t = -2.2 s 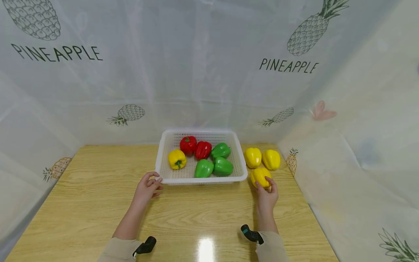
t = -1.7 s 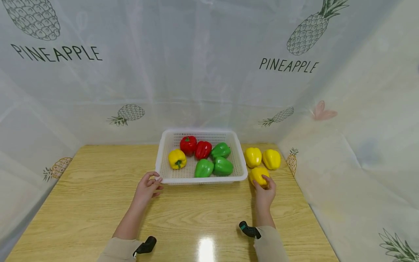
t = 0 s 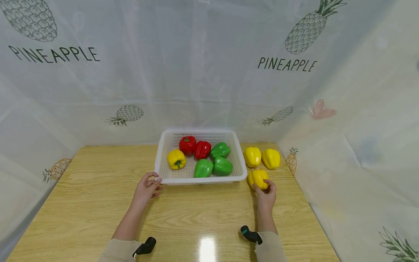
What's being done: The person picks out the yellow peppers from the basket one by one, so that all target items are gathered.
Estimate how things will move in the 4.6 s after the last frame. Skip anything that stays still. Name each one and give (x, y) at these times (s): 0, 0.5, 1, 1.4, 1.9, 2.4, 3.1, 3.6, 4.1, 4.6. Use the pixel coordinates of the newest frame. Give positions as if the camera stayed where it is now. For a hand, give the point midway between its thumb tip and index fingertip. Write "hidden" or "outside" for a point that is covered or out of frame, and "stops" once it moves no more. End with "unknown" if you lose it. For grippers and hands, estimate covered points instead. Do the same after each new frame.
right hand: (262, 184) (264, 176) (243, 165) (221, 163) (199, 162) (186, 158) (179, 157) (176, 161) stops

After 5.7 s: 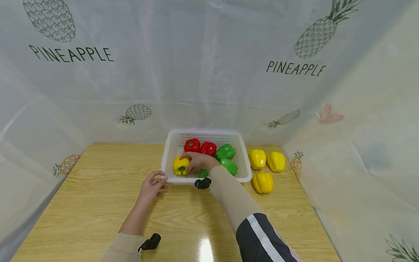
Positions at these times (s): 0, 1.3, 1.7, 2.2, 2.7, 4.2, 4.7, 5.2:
yellow bell pepper: (181, 165) (183, 169) (185, 169) (187, 164) (189, 161) (225, 175) (235, 181) (246, 186)
right hand: (182, 168) (181, 170) (181, 171) (183, 164) (185, 160) (227, 173) (238, 177) (250, 181)

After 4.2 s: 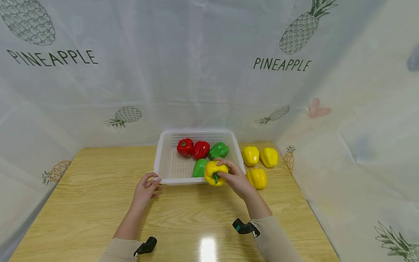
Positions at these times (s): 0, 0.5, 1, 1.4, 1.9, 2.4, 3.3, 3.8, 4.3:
yellow bell pepper: (216, 173) (227, 179) (237, 184) (247, 186) (257, 187) (268, 184) (279, 173) (282, 172) (282, 176)
right hand: (218, 172) (230, 175) (242, 179) (250, 182) (258, 190) (270, 186) (286, 175) (290, 170) (291, 174)

